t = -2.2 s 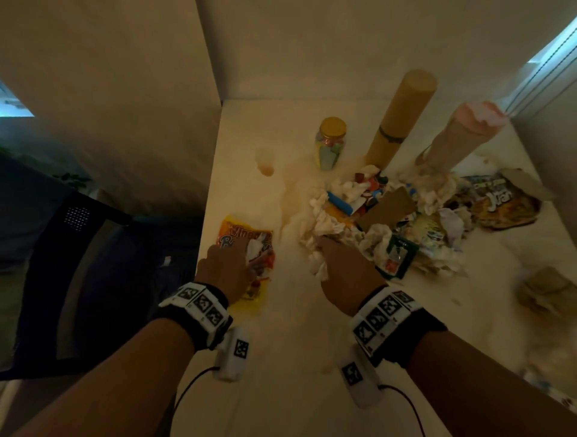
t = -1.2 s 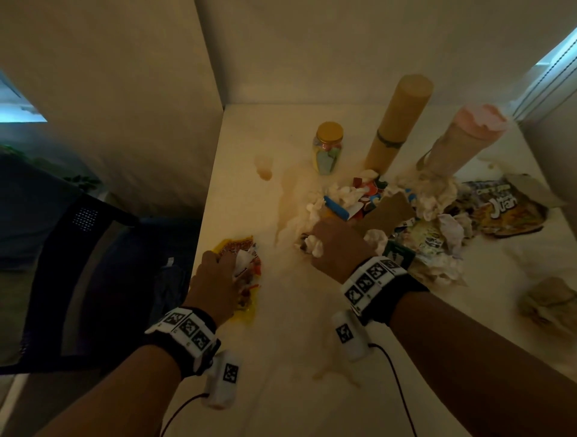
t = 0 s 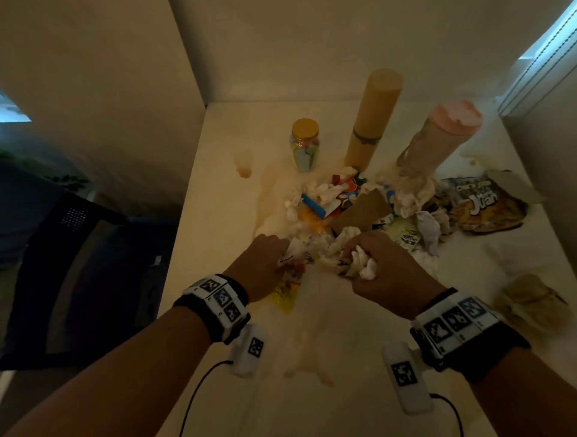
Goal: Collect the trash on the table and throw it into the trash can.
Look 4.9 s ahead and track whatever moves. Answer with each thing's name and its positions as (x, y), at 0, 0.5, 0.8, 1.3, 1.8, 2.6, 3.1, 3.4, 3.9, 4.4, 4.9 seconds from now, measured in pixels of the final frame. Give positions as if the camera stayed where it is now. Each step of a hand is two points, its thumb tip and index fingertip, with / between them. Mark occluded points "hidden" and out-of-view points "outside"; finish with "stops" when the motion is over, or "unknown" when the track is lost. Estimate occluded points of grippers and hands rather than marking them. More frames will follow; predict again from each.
yellow snack wrapper: (290, 278) (195, 382) outside outside outside outside outside outside hidden hidden hidden
crumpled white tissue wad: (359, 262) (283, 292) (221, 328) outside outside outside outside outside hidden hidden hidden
left hand: (295, 267)/(294, 253) (206, 357)/(212, 340) (155, 417)/(164, 357) outside outside outside outside outside outside (345, 318)/(342, 319) (366, 263)/(367, 250)
right hand: (356, 280)/(346, 260) (281, 313)/(265, 298) (217, 350)/(196, 339) outside outside outside outside outside outside outside (455, 309)/(454, 297)

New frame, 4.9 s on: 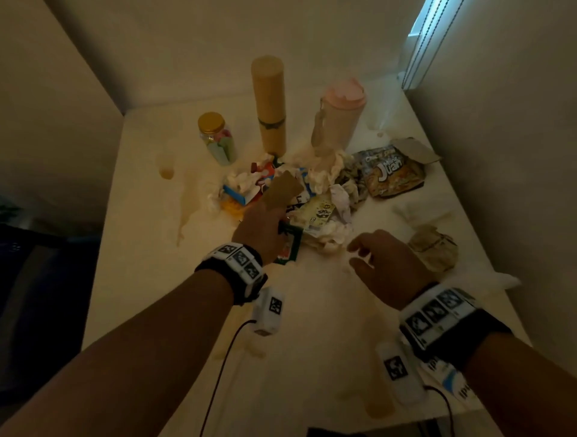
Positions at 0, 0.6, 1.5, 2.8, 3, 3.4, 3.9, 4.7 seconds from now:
small dark green packet: (288, 242) (235, 233) (235, 226) (216, 231) (210, 229) hidden hidden hidden
crumpled white tissue: (264, 228) (264, 228) (253, 240) (237, 239) (242, 250) (262, 262) (260, 243) (272, 231)
brown cardboard piece: (282, 189) (282, 189) (282, 189) (282, 189) (282, 189) (261, 220) (264, 213) (278, 212)
yellow-green printed wrapper: (316, 213) (316, 213) (309, 218) (301, 222) (301, 224) (317, 225) (315, 254) (316, 271)
crumpled white tissue: (328, 236) (328, 236) (309, 249) (314, 230) (321, 232) (338, 213) (317, 217) (311, 231)
left hand: (282, 236)/(283, 225) (231, 221)/(229, 217) (249, 222)/(243, 229) (230, 233)/(233, 223) (222, 226)/(230, 225) (264, 268)/(260, 252) (253, 248)/(259, 230) (273, 231)/(265, 204)
right hand: (350, 261)/(349, 251) (327, 240)/(326, 235) (315, 257)/(315, 252) (311, 226)/(322, 238) (322, 231)/(329, 237) (333, 225)/(334, 217) (296, 231)/(308, 218) (306, 240)/(310, 242)

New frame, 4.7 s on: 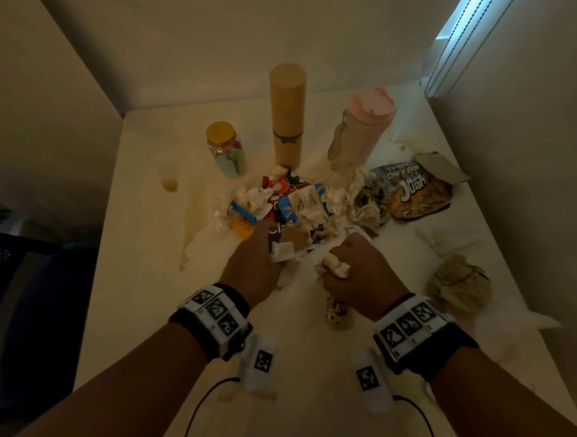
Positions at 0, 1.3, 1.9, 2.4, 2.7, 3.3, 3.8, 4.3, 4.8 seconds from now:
small dark green packet: hidden (221, 294) outside hidden hidden hidden hidden hidden hidden
crumpled white tissue: (286, 258) (262, 310) outside outside outside outside outside hidden hidden
brown cardboard piece: (294, 237) (256, 386) hidden hidden hidden hidden hidden hidden hidden
yellow-green printed wrapper: (337, 308) (351, 311) outside hidden hidden hidden outside hidden hidden
crumpled white tissue: (334, 265) (344, 261) outside outside outside outside outside hidden hidden
left hand: (287, 257)/(279, 227) (256, 294)/(249, 280) outside outside outside outside outside outside outside
right hand: (326, 273)/(330, 274) (330, 276)/(320, 261) outside outside outside outside outside outside outside

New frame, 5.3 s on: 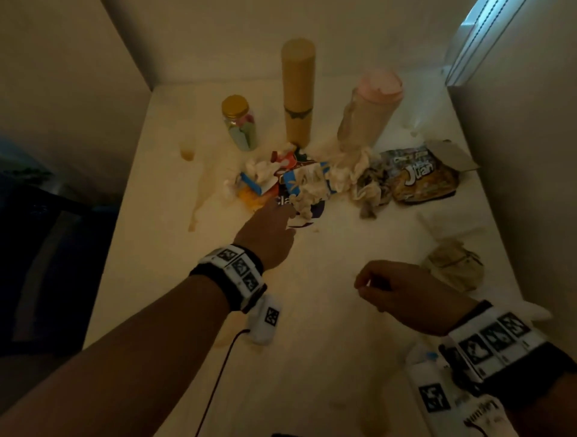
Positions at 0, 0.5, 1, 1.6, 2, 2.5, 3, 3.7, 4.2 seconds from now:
stained crumpled napkins: (362, 180) (362, 180) (359, 182) (366, 197) (371, 198) (369, 188) (361, 177) (366, 234) (298, 215)
left hand: (293, 227)/(294, 213) (302, 203)/(304, 193) (292, 221)/(308, 209) (314, 224)/(311, 225) (331, 212)/(334, 212) (359, 198)/(353, 197) (363, 212)/(369, 189) (356, 236)/(367, 223) (293, 214)/(295, 204)
right hand: (359, 288)/(357, 289) (365, 223)/(364, 219) (371, 197)/(368, 194) (379, 212)/(385, 215) (401, 216)/(388, 201) (381, 201)/(402, 223) (393, 216)/(398, 207) (389, 190)/(391, 187) (329, 176)/(352, 189)

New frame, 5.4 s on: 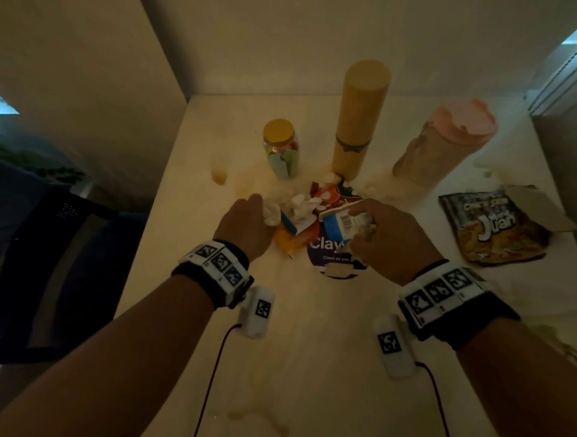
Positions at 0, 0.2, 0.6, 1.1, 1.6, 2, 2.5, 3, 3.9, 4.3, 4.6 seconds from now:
stained crumpled napkins: (271, 213) (274, 226) (243, 241) (225, 292) outside outside outside outside outside hidden hidden
twisted white tissue: (303, 205) (304, 212) (293, 215) (276, 257) outside outside outside outside outside hidden hidden
flattened blue and white barcode box: (344, 223) (363, 220) stops
left hand: (272, 220)/(259, 204) (272, 228)/(261, 227) (251, 244)/(237, 244) (234, 300)/(237, 288) outside outside outside outside outside outside outside
right hand: (355, 238)/(351, 214) (313, 224)/(309, 197) (306, 224)/(308, 221) (296, 247)/(296, 247) outside outside outside outside outside outside outside

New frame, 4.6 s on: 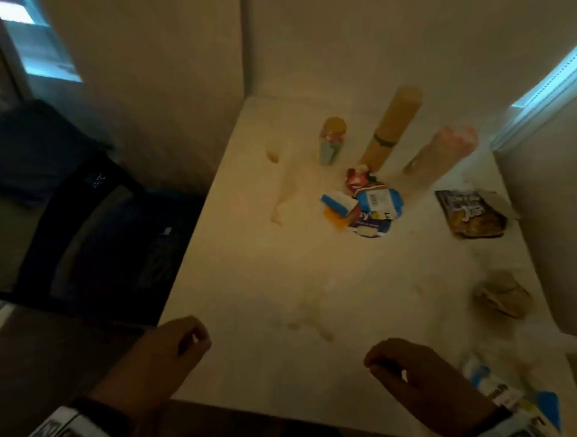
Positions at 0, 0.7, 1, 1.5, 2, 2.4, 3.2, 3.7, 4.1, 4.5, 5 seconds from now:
flattened blue and white barcode box: (380, 203) (380, 203) (380, 203) (380, 203) (381, 201) (368, 219) (397, 228) (470, 301) (498, 410) outside (495, 412)
small blue and white carton piece: (338, 204) (344, 206) (325, 193) (355, 185) (368, 182) (356, 200) (341, 193) (353, 225) (364, 256) (426, 313) (499, 353)
red and green printed packet: (362, 180) (362, 180) (362, 180) (362, 180) (371, 180) (359, 197) (342, 195) (334, 248) (361, 259) (416, 312) (490, 356)
orange sauce sachet: (339, 218) (339, 218) (335, 215) (333, 232) (333, 232) (333, 232) (333, 232) (328, 261) (366, 278) (425, 339) hidden
left hand: (211, 345)/(206, 349) (330, 205)/(337, 196) (330, 198)/(322, 196) (356, 192)/(348, 188) (371, 191)/(365, 189) (360, 204)/(352, 195) (352, 196)/(344, 173) (336, 249)/(341, 230) (372, 265)/(377, 240) (439, 323)/(440, 294) (516, 371)/(509, 333)
right hand: (368, 374)/(363, 369) (380, 243)/(375, 235) (348, 227)/(349, 216) (362, 221)/(363, 220) (394, 213)/(394, 197) (381, 221)/(379, 196) (405, 219)/(404, 214) (477, 295)/(473, 287) (513, 405)/(510, 396) outside/(533, 435) (528, 426)/(524, 409)

